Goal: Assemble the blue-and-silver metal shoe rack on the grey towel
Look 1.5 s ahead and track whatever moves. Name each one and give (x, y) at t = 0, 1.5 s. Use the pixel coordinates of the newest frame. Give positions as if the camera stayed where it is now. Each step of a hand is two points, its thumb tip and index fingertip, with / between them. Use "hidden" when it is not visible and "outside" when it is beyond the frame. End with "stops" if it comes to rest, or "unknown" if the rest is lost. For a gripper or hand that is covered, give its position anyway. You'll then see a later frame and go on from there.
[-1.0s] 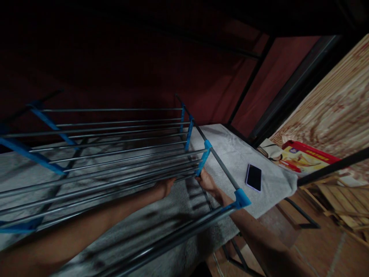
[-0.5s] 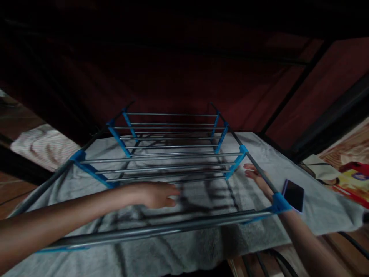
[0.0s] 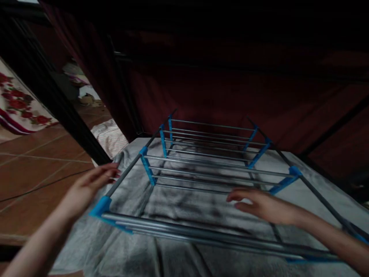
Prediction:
right hand: (240, 208)/(230, 205) (192, 196)/(190, 194)

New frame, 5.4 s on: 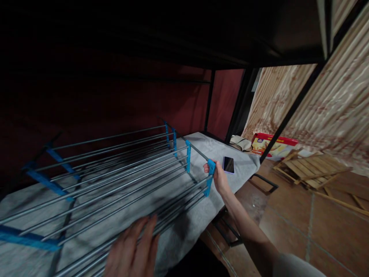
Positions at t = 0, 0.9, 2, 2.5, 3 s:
blue-and-silver metal shoe rack: (124, 185) (130, 183) (132, 188) (133, 186) (134, 186)
left hand: (161, 237)/(163, 216) (184, 187)/(191, 178) (195, 201)/(201, 191) (197, 192)/(198, 189) (197, 190)/(199, 189)
right hand: (218, 161)/(207, 161) (214, 160)/(206, 157) (219, 164)/(205, 163) (214, 169)/(206, 180) (213, 169)/(206, 179)

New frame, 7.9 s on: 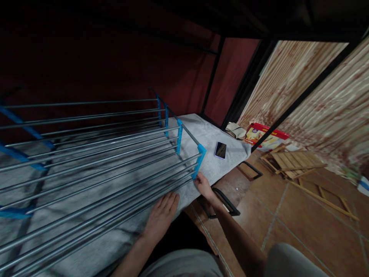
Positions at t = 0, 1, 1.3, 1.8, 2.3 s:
left hand: (166, 206)/(177, 193) (164, 197)/(170, 190) (164, 198)/(169, 190) (166, 198)/(171, 190) (163, 210)/(168, 196)

